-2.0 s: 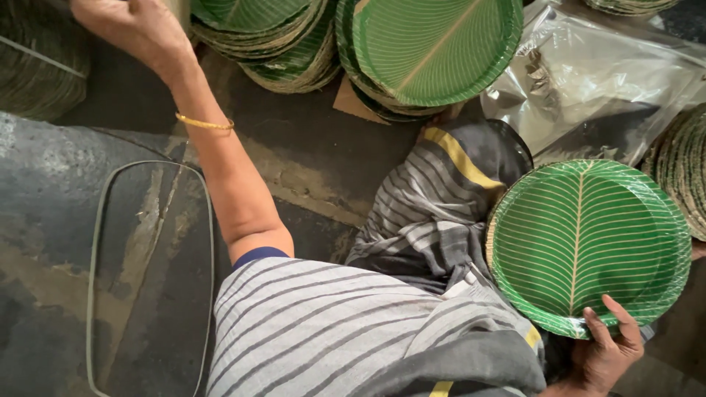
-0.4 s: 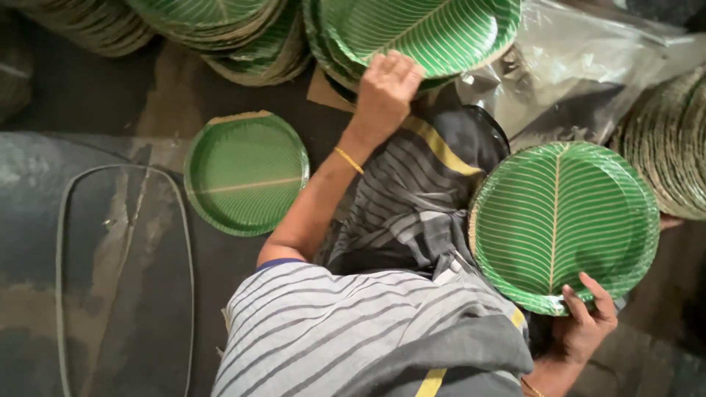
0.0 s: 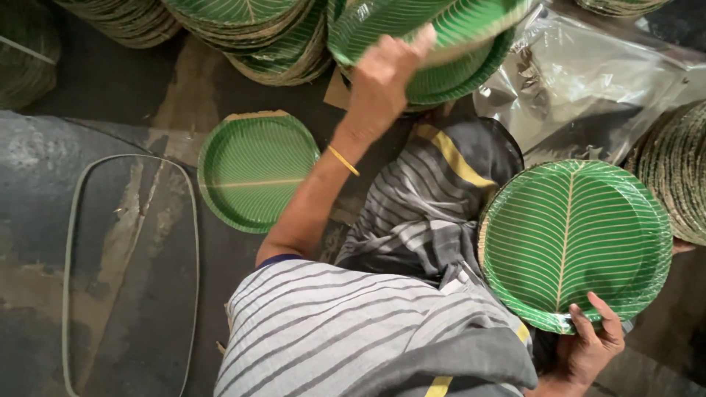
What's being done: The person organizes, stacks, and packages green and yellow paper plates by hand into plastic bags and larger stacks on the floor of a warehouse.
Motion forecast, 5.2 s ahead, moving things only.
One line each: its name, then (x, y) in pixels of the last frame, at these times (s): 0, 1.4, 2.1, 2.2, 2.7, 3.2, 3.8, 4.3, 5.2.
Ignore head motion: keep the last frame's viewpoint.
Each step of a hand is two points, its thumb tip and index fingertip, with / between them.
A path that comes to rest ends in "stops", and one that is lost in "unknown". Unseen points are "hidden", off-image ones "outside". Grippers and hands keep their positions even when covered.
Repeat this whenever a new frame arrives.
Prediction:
bundle of green leaf-print paper plates: (575, 245) (572, 244) (509, 138) (518, 129) outside outside (645, 263) (612, 248) (609, 256)
green leaf-print paper plate: (430, 22) hidden (638, 234) (629, 233) (631, 237) (628, 212) (569, 178) (603, 237) hidden
right hand: (571, 308)/(590, 299) (574, 306)/(592, 296) (596, 299)/(583, 274) (634, 296)/(620, 266) (618, 308)/(629, 301) (624, 296)/(665, 275) (622, 318)/(639, 300) (633, 327)/(617, 301) (619, 327)/(605, 310)

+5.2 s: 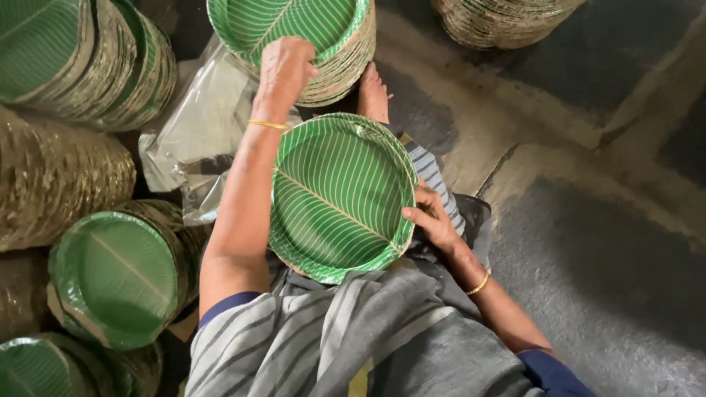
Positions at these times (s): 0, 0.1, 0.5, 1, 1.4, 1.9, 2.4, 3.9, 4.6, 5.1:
bundle of green leaf-print paper plates: (342, 198) (343, 198) (343, 195) (333, 198) (344, 203) (348, 181) (331, 196) (287, 207) (275, 205) (262, 204)
green leaf-print paper plate: (289, 17) (287, 16) (270, 16) (261, 6) (315, 66) (333, 182) (291, 200) (200, 243) (237, 209) hidden
left hand: (310, 63)/(303, 65) (309, 58)/(301, 54) (301, 51)/(303, 40) (291, 56)/(289, 56) (335, 137)/(335, 136) (391, 277)/(395, 248) (348, 259)/(338, 245) (206, 290)/(211, 277) (276, 247)/(273, 232) (321, 269)/(276, 239)
right hand: (405, 212)/(397, 208) (405, 213)/(398, 208) (404, 212)/(395, 206) (400, 213)/(389, 205) (408, 203)/(397, 203) (434, 188)/(422, 184) (348, 191)/(351, 174) (307, 255)/(303, 190) (300, 255)/(298, 196) (291, 247)/(295, 193)

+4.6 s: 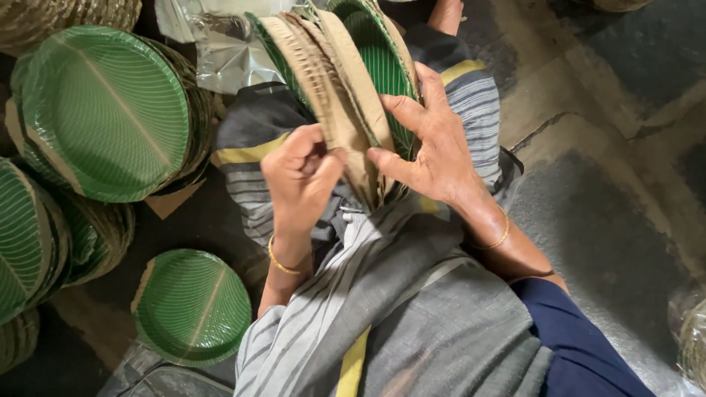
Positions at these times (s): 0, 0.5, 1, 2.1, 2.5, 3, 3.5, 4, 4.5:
bundle of green leaf-print paper plates: (347, 99) (338, 91) (343, 94) (497, 99) (493, 98) (495, 106) (508, 98) (495, 104) (491, 124)
left hand: (335, 151)/(335, 133) (389, 182)/(348, 136) (360, 165)/(338, 133) (403, 113)/(425, 88) (427, 77)/(420, 69) (424, 87)/(413, 82) (439, 78)/(426, 75) (456, 53)/(442, 48) (442, 75)/(425, 80)
right hand: (366, 163)/(378, 94) (363, 149)/(371, 91) (370, 181)/(397, 53) (627, 92)/(593, 78) (544, 122)/(573, 93) (427, 140)/(482, 80) (467, 135)/(495, 69) (428, 164)/(445, 91) (411, 175)/(421, 115)

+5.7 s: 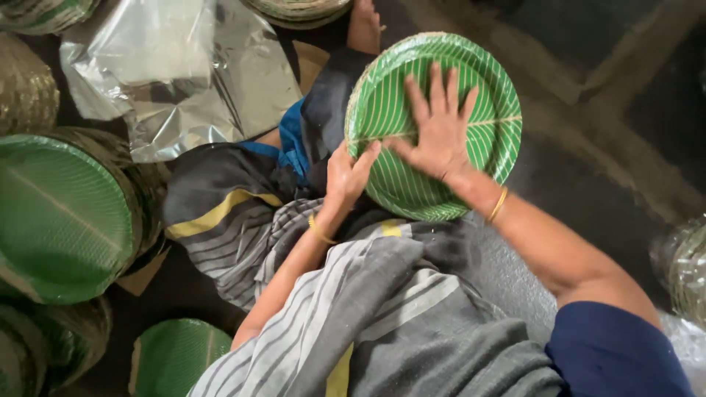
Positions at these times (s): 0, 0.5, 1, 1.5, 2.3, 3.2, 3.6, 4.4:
bundle of green leaf-print paper plates: (434, 126) (422, 125) (410, 121) (398, 129) (431, 164) stops
clear plastic bag: hidden (180, 84) (180, 84) (179, 86) (249, 176) (366, 163) (342, 220) (341, 210)
left hand: (372, 135)/(369, 130) (369, 96)/(358, 96) (277, 87)/(268, 81) (273, 87)/(275, 86) (335, 132)/(334, 124) (400, 179)/(393, 164) (358, 157)/(355, 158) (293, 137)/(283, 123)
right hand: (384, 142)/(407, 74) (375, 187)/(363, 116) (365, 150)/(385, 74) (361, 155)/(378, 80) (396, 129)/(397, 86) (428, 137)/(426, 139) (399, 141)/(397, 147) (417, 130)/(413, 129)

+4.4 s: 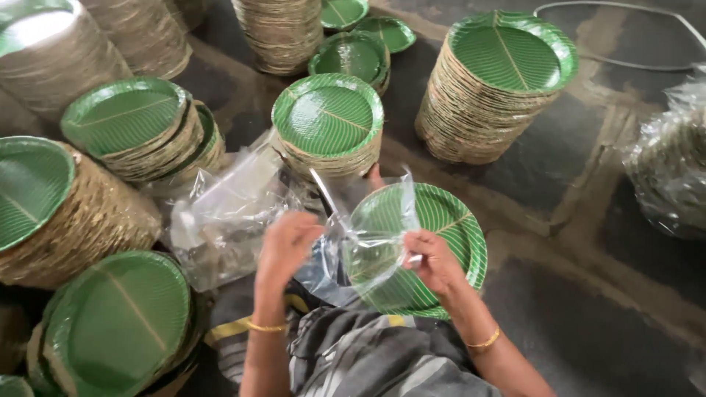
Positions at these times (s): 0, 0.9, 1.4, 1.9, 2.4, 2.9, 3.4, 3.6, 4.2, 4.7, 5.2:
bundle of green leaf-print paper plates: (416, 249) (416, 249) (416, 249) (416, 249) (416, 249) (416, 249) (416, 249) (416, 249) (426, 213) (416, 238) (699, 286)
clear plastic bag: (359, 237) (422, 211) (420, 214) (400, 125) (384, 160) (403, 166) (414, 185) (411, 230) (543, 250) (460, 254) (692, 284)
left hand: (317, 234)/(311, 224) (375, 245)/(368, 227) (306, 260)/(325, 254) (289, 189)/(291, 163) (319, 228)/(321, 214) (329, 226)/(323, 234) (328, 248)/(315, 250) (354, 327)/(350, 321) (340, 192)/(332, 196) (310, 284)/(308, 282) (264, 266)/(256, 264)
right hand: (411, 236)/(408, 235) (371, 264)/(396, 193) (423, 220)/(417, 215) (434, 174)/(435, 170) (423, 213)/(425, 203) (442, 207)/(434, 204) (453, 213)/(446, 206) (481, 260)/(482, 256) (540, 214)/(543, 217) (456, 273)/(456, 267) outside

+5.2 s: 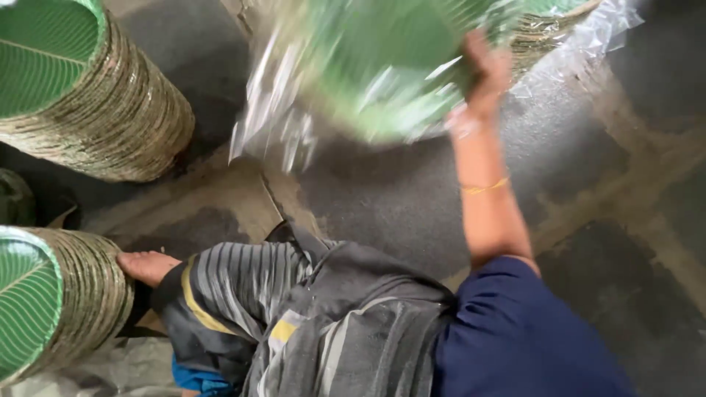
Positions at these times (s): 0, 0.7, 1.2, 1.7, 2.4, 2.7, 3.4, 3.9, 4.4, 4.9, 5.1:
small bunch of green paper plates: (20, 298) (20, 298) outside outside outside (198, 299) (200, 325) (235, 311) (192, 373) (190, 328) (204, 314)
glossy green paper plate: outside outside outside outside outside outside outside outside outside (178, 364) (193, 348)
left hand: (153, 372)/(147, 377) outside (89, 254)/(55, 249) (7, 294)/(13, 292) (205, 328)/(188, 322) (222, 370)/(209, 362) outside (213, 380)/(209, 381) (207, 383)/outside outside outside
right hand: (472, 31)/(474, 13) (264, 221)/(254, 226) (219, 310)/(209, 313) (216, 302)/(200, 305) (163, 364)/(132, 290) (290, 142)/(282, 143) (268, 260)/(233, 252) (245, 260)/(225, 241) (260, 299)/(226, 292) (248, 262)/(223, 255) (264, 255)/(241, 250)

